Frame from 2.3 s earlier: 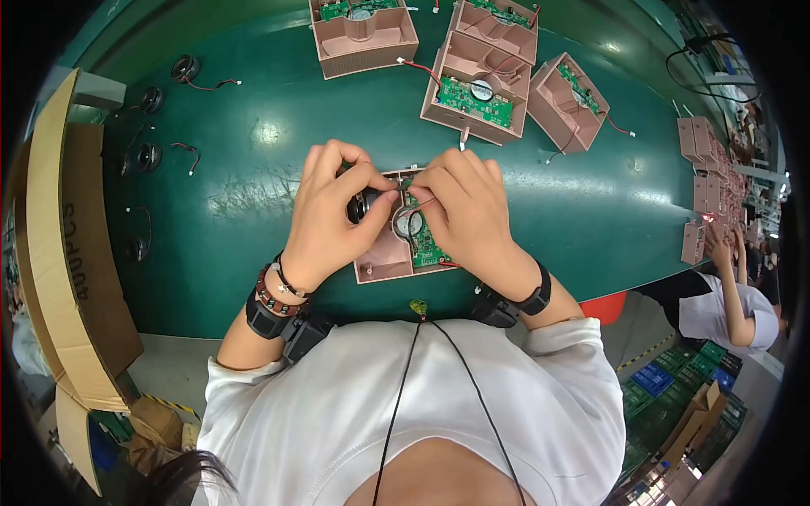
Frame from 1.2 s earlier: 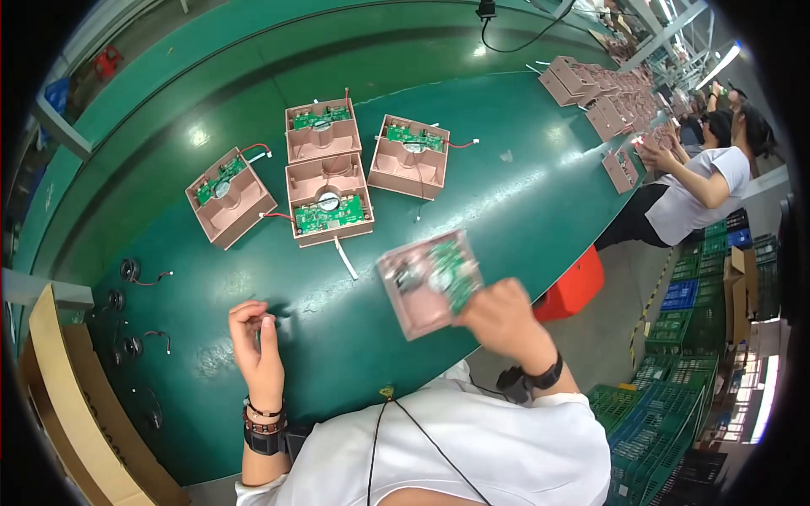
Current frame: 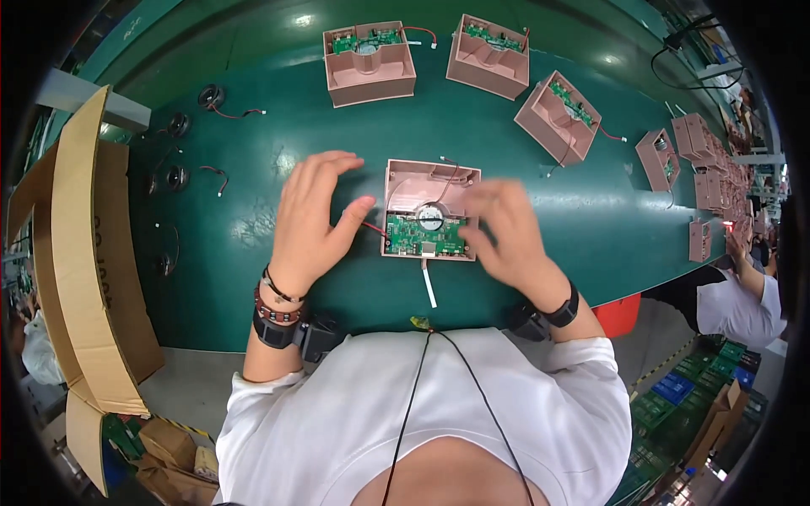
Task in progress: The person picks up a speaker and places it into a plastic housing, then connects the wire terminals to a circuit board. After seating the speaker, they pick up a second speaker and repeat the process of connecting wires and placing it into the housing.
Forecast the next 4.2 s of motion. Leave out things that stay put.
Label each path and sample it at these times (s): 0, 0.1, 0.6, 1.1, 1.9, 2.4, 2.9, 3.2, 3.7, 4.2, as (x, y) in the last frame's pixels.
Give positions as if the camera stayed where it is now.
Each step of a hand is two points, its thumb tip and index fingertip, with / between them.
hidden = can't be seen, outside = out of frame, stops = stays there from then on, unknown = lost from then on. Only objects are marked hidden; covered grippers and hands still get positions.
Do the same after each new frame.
pink plastic housing with circuit board: (430, 211) (427, 212) (447, 242) (446, 231) stops
round black speaker with wire: (177, 177) (177, 177) (181, 178) (280, 172) (412, 225) (415, 219) stops
left hand: (368, 199)/(354, 164) (375, 208)/(363, 171) (188, 185)/(177, 163) (255, 169)/(274, 151) (420, 250)/(397, 204) (418, 262)/(391, 183) (418, 275)/(401, 183) stops
right hand: (458, 227)/(454, 199) (465, 199)/(460, 171) (415, 226)/(387, 242) (392, 270)/(380, 259) (420, 249)/(411, 196) (426, 239)/(424, 191) (428, 241)/(425, 201) (425, 239)/(422, 202) stops

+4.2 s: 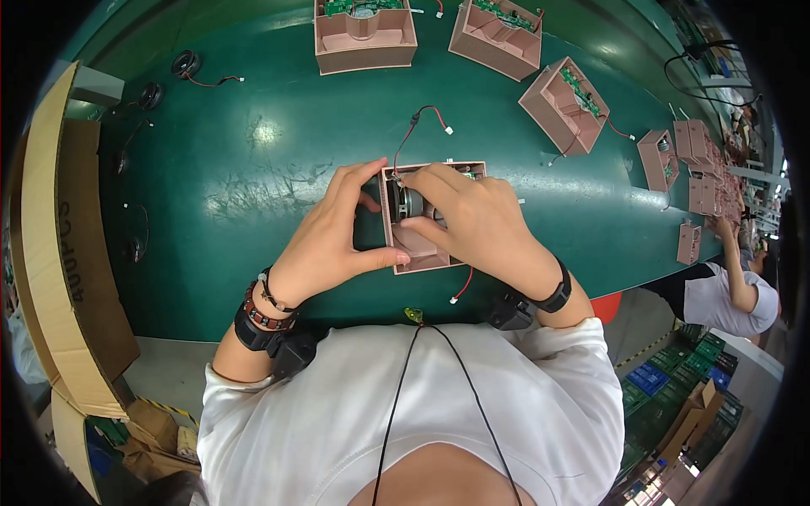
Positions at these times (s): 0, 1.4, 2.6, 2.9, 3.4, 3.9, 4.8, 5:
left hand: (405, 264)/(384, 159) (395, 225)/(379, 152) (365, 156)/(365, 144) (360, 164)/(363, 148) (369, 173)/(373, 170) (376, 176)/(372, 168) (383, 193)/(389, 183) (385, 194)/(388, 183)
right hand: (415, 226)/(412, 185) (430, 191)/(435, 168) (427, 199)/(416, 193) (414, 203)/(396, 191) (419, 181)/(413, 169) (420, 188)/(422, 177) (422, 193)/(423, 183) (421, 192)/(423, 184)

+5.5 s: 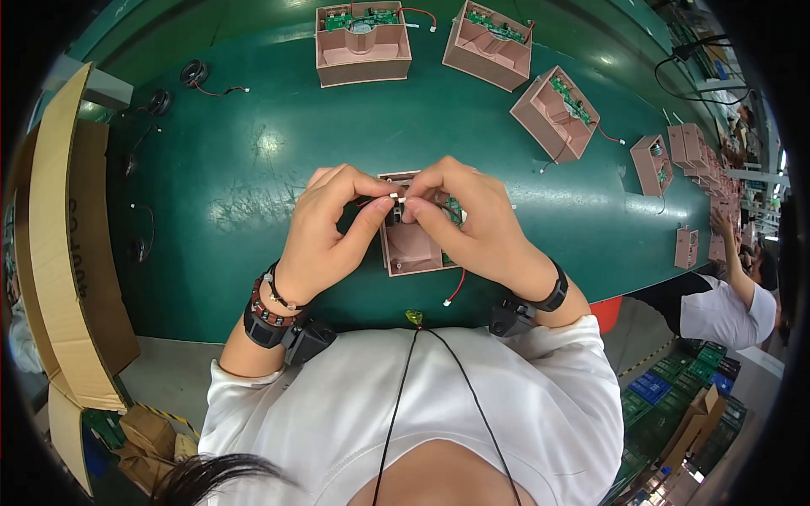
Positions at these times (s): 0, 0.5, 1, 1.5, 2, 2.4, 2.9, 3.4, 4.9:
left hand: (385, 204)/(386, 193) (388, 204)/(388, 192) (384, 194)/(385, 190) (390, 205)/(392, 200) (391, 205)/(396, 195) (395, 208)/(403, 195) (397, 209)/(406, 195) (397, 212)/(402, 194) (339, 191)/(338, 182)
right hand: (412, 203)/(414, 195) (397, 222)/(400, 211) (410, 207)/(413, 199) (408, 206)/(414, 196) (407, 202)/(413, 190) (406, 202)/(411, 191) (402, 200)/(411, 194) (403, 203)/(399, 191) (434, 178)/(430, 158)

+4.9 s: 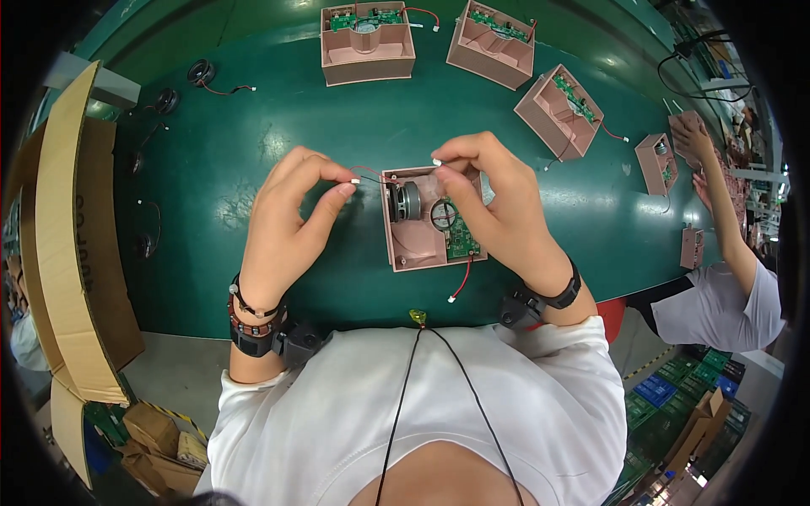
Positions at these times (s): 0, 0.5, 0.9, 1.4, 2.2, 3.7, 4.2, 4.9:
left hand: (344, 188)/(343, 178) (372, 189)/(372, 180) (377, 203)/(382, 192) (380, 193)/(384, 183) (377, 172)/(375, 165) (397, 191)/(391, 157) (402, 212)/(392, 168) (403, 218)/(397, 172)
right hand: (438, 174)/(434, 155) (402, 201)/(407, 187) (404, 203)/(416, 195) (415, 205)/(418, 193) (457, 156)/(457, 153) (458, 184)/(461, 176) (448, 190)/(450, 182) (449, 193)/(456, 186)

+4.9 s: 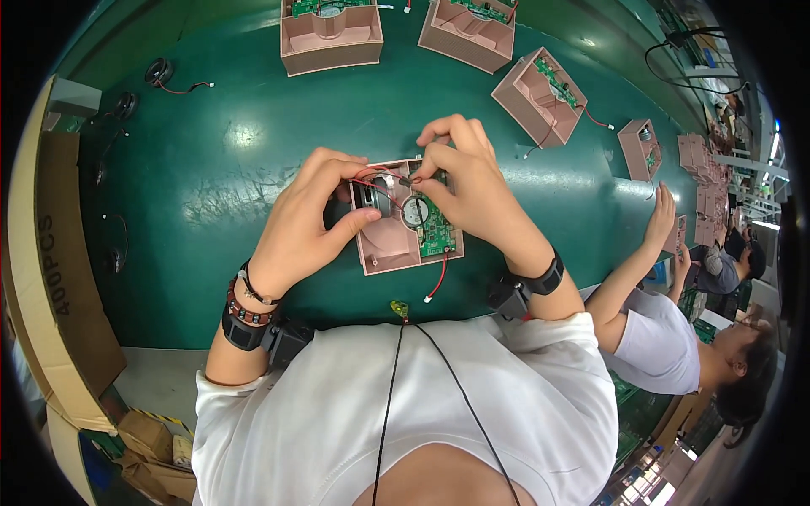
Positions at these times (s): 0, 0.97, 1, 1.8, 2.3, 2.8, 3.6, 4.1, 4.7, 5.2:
pink plastic housing with circuit board: (406, 215) (407, 213) (407, 212) (409, 216) (407, 215) (411, 215) (403, 208) (406, 212) (419, 214) (594, 192)
left hand: (372, 215)/(364, 166) (386, 179)/(384, 172) (386, 178)/(384, 172) (378, 179)/(380, 179) (381, 174)/(384, 174) (380, 179)/(386, 177) (357, 157)/(361, 144) (325, 170)/(327, 164) (329, 181)/(331, 177) (331, 192)/(333, 190)
right hand: (420, 185)/(427, 178) (411, 181)/(415, 174) (413, 179)/(417, 173) (418, 180)/(419, 178) (423, 182)/(415, 179) (422, 180)/(417, 170) (423, 178)/(421, 164) (397, 261)/(393, 256) (413, 265)/(412, 263) (582, 223)/(588, 220)

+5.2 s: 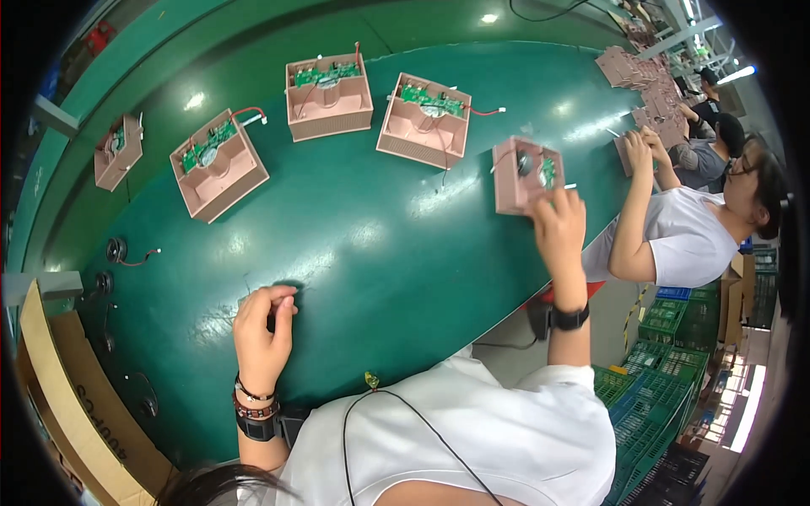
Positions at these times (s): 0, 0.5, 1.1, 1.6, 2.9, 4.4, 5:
pink plastic housing with circuit board: (528, 177) (572, 121) stops
pink plastic housing with circuit board: (424, 120) (426, 121) (363, 259) (303, 287) stops
pink plastic housing with circuit board: (118, 152) (118, 152) (118, 152) (118, 152) (118, 152) (316, 99) (320, 121)
round black speaker with wire: (149, 405) (149, 405) (149, 405) (152, 394) (238, 269) (230, 272) (299, 341)
left hand: (287, 299)/(288, 296) (302, 291)/(301, 287) (171, 306)/(168, 302) (158, 388)/(144, 378) (232, 263)/(246, 242) (233, 261)/(241, 235) (325, 365)/(291, 324)
right hand: (532, 212)/(535, 206) (432, 99)/(432, 77) (384, 196)/(376, 186) (326, 223)/(318, 204) (308, 143)/(294, 128) (369, 153)/(349, 143) (327, 350)/(293, 318)

